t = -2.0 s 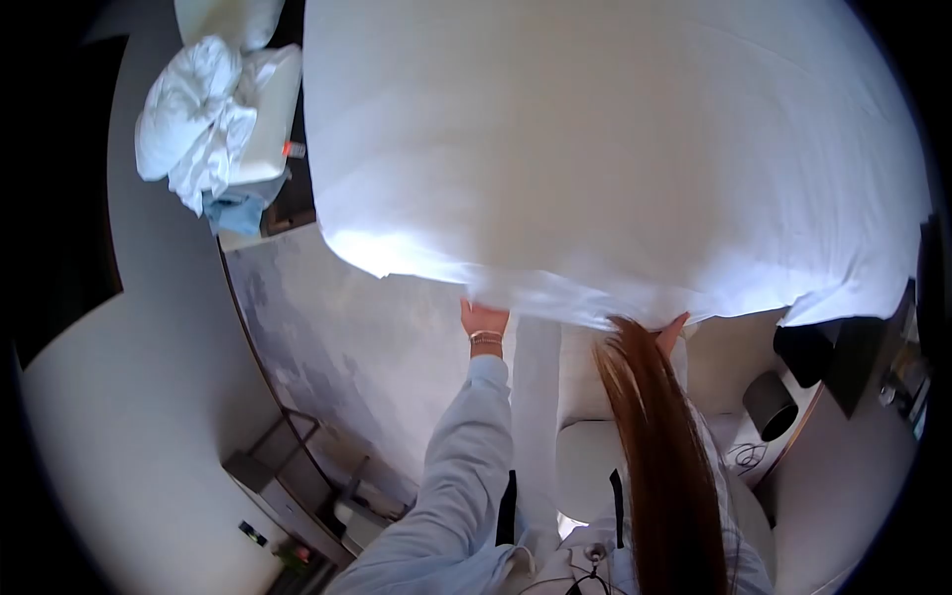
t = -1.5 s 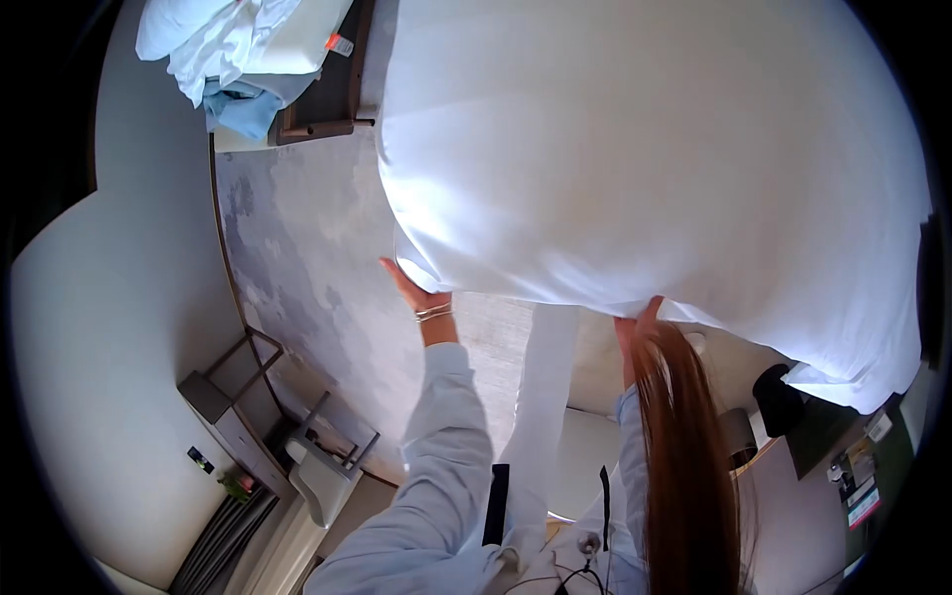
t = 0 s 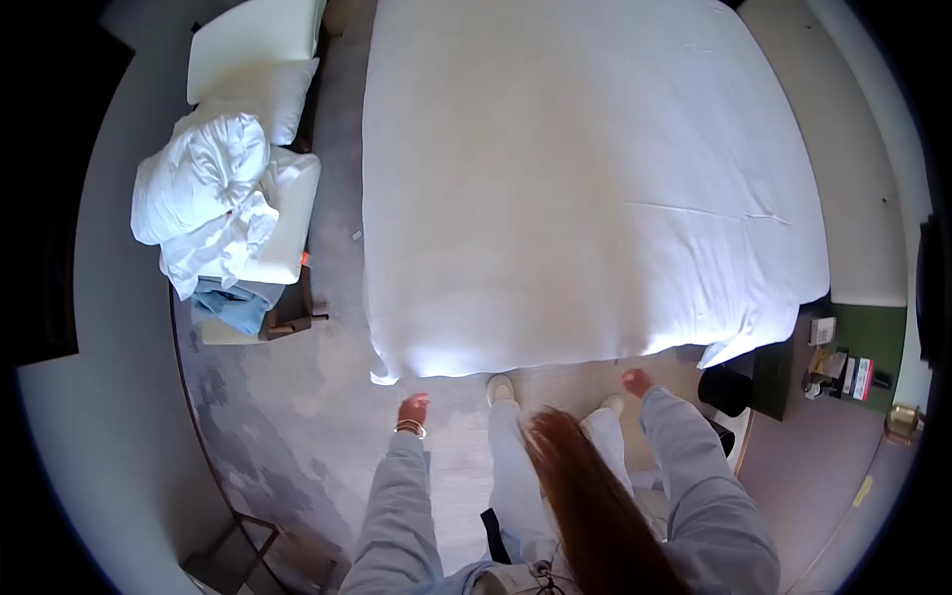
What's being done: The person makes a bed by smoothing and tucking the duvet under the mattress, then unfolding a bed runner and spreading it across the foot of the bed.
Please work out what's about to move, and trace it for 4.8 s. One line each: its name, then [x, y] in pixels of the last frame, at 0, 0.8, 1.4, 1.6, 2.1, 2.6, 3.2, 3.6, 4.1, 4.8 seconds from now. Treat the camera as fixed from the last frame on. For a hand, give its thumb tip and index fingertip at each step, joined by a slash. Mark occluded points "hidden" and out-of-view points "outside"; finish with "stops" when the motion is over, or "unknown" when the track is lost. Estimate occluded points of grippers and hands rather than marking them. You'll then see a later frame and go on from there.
blue patterned bed runner: [235, 305] [235, 305] [235, 305] [235, 305] [235, 305] [221, 304] [143, 351] [102, 384] [189, 477] [189, 490]
left hand: [425, 402]/[428, 398] [501, 519]/[505, 506] [229, 534]/[237, 531] [182, 500]/[186, 496] [168, 402]/[171, 397] [190, 375]/[192, 370] [137, 369]/[146, 362] [48, 388]/[52, 375] [108, 536]/[105, 520] [124, 513]/[126, 494]
right hand: [623, 382]/[620, 380] [611, 481]/[601, 479] [295, 506]/[295, 502] [204, 486]/[205, 485] [213, 338]/[221, 334] [213, 323]/[221, 314] [96, 387]/[111, 371] [113, 476]/[127, 445] [255, 540]/[257, 503] [222, 512]/[232, 503]

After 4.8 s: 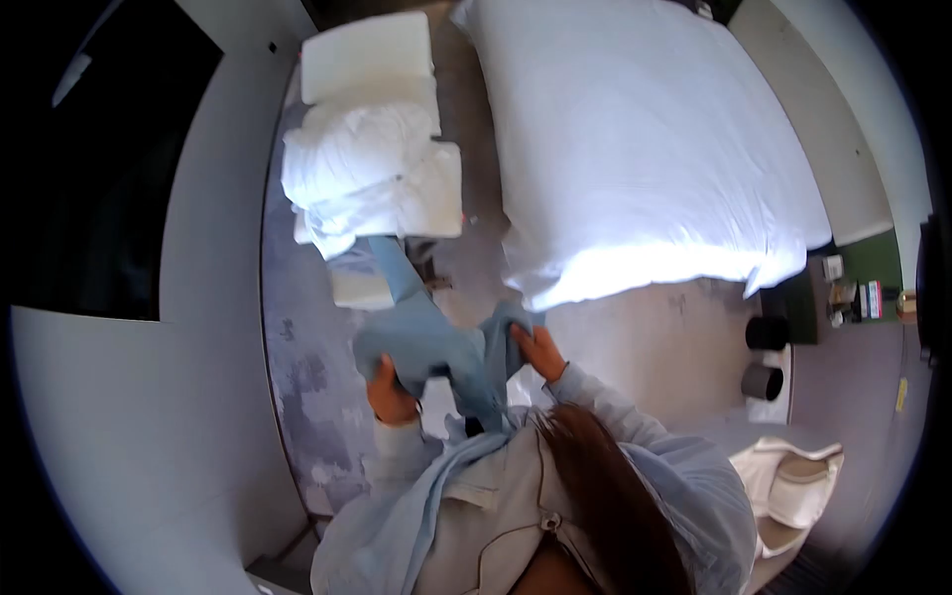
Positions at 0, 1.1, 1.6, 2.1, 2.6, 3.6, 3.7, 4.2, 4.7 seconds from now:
blue patterned bed runner: [446, 345] [805, 424] [803, 235] [618, 138] [587, 189] [699, 92] [682, 114] [650, 155] [673, 132]
left hand: [379, 357]/[385, 335] [834, 375]/[835, 362] [795, 87]/[787, 73] [569, 105]/[555, 86] [541, 239]/[522, 245] [672, 31]/[653, 15] [649, 72]/[637, 60] [660, 201]/[639, 201] [719, 118]/[703, 121]
right hand: [515, 331]/[511, 334] [867, 445]/[862, 436] [892, 272]/[886, 259] [703, 141]/[700, 137] [648, 240]/[646, 250] [776, 88]/[765, 84] [755, 100]/[748, 97] [695, 212]/[687, 211] [667, 169]/[662, 167]

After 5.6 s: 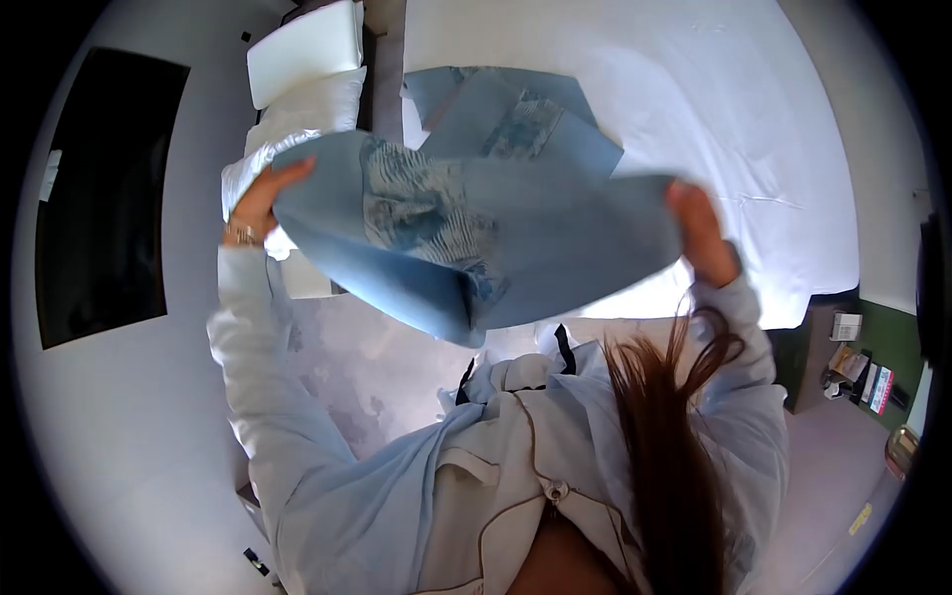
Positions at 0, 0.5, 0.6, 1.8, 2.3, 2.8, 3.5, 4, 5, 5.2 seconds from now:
blue patterned bed runner: [469, 208] [525, 145] [525, 156] [537, 207] [562, 216] [557, 220] [540, 227] [542, 242] [571, 170] [571, 170]
left hand: [305, 154]/[317, 153] [496, 193]/[492, 189] [514, 242]/[514, 238] [504, 286]/[528, 269] [451, 323]/[450, 323] [489, 218]/[489, 225] [489, 249]/[485, 245] [464, 234]/[458, 229] [259, 361]/[258, 357] [257, 369]/[258, 364]
right hand: [664, 181]/[647, 184] [634, 125]/[632, 106] [623, 188]/[625, 176] [557, 199]/[553, 194] [659, 232]/[645, 233] [631, 288]/[633, 294] [624, 303]/[629, 300] [636, 237]/[648, 228] [357, 307]/[359, 296] [334, 298]/[336, 288]

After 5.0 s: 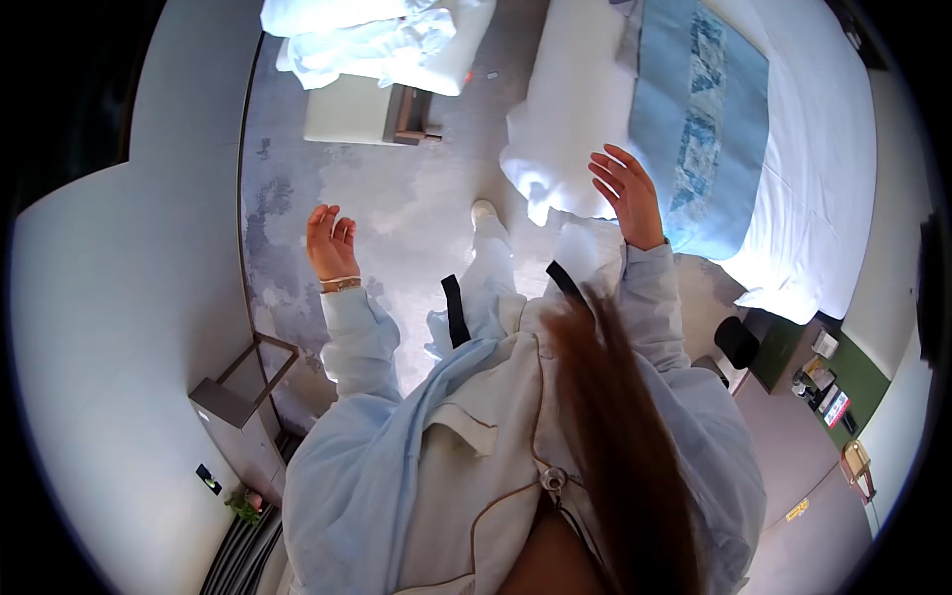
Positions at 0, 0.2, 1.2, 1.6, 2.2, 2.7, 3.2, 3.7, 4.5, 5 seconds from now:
blue patterned bed runner: [699, 126] [699, 126] [699, 126] [699, 126] [681, 119] [733, 95] outside outside hidden hidden
left hand: [326, 216]/[323, 207] [305, 230]/[305, 223] outside outside outside unknown
right hand: [620, 165]/[610, 150] [594, 139]/[583, 124] [694, 5]/[685, 1] [688, 24]/[686, 22] outside outside unknown

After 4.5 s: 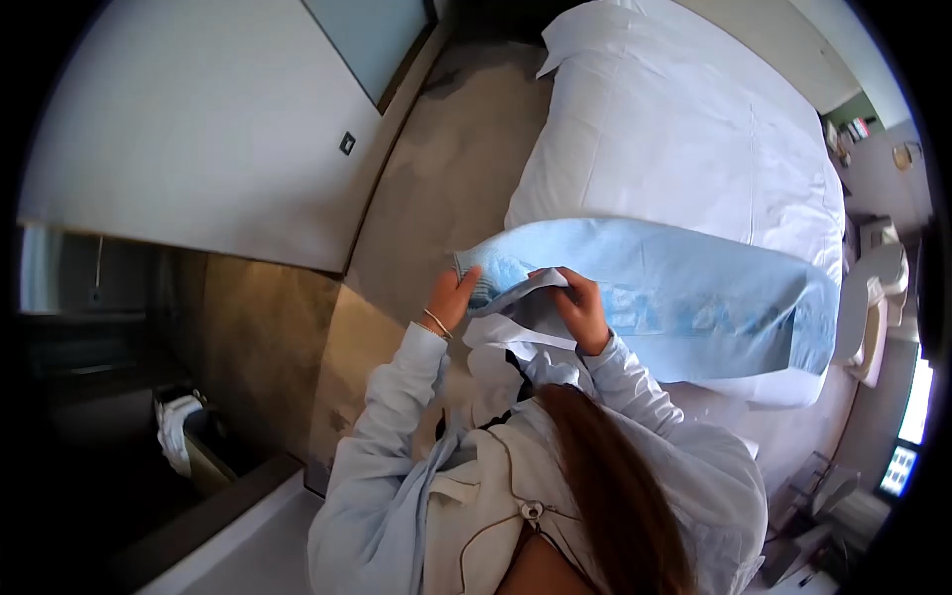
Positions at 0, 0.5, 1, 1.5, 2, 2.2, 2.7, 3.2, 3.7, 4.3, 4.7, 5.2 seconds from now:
blue patterned bed runner: [662, 302] [651, 195] [657, 198] [662, 191] [677, 244] [645, 249] [638, 237] [633, 237] [753, 276] stops
left hand: [477, 266]/[483, 271] [475, 84]/[481, 81] [463, 101]/[466, 111] [469, 115]/[456, 107] [571, 140]/[579, 136] [579, 146]/[583, 135] [602, 128]/[595, 124] [580, 133]/[582, 130] [626, 155]/[629, 160] [485, 370]/[485, 376] [483, 478]/[481, 481] outside
right hand: [557, 293]/[544, 276] [542, 152]/[543, 145] [485, 161]/[480, 148] [495, 165]/[499, 167] [522, 246]/[536, 247] [539, 273]/[541, 289] [553, 252]/[549, 262] [538, 258]/[544, 275] [534, 223]/[545, 225] [299, 387]/[308, 393] [301, 486]/[308, 490] [344, 589]/[347, 593]

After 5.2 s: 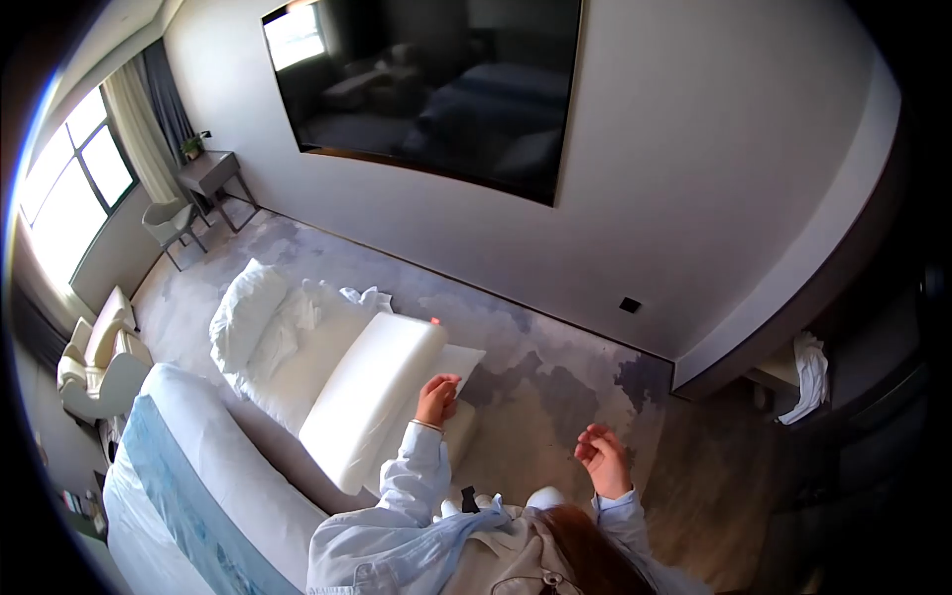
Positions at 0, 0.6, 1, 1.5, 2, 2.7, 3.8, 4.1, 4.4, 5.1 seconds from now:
blue patterned bed runner: [186, 513] [186, 513] [186, 513] [186, 513] [186, 513] [186, 513] [186, 513] [186, 513] [152, 459] [152, 450]
left hand: [449, 382]/[454, 380] [430, 244]/[434, 242] [386, 203]/[389, 205] [330, 191]/[330, 190] [265, 194]/[264, 194] [194, 208]/[193, 207] [122, 327]/[122, 331] [128, 365]/[130, 370] [147, 399]/[150, 401] [151, 384]/[155, 383]
right hand: [595, 439]/[594, 430] [556, 212]/[554, 209] [483, 151]/[479, 151] [389, 147]/[386, 149] [300, 138]/[298, 139] [235, 168]/[233, 168] [119, 282]/[118, 282] [95, 338]/[95, 339] [95, 385]/[96, 386] [120, 441]/[123, 444]

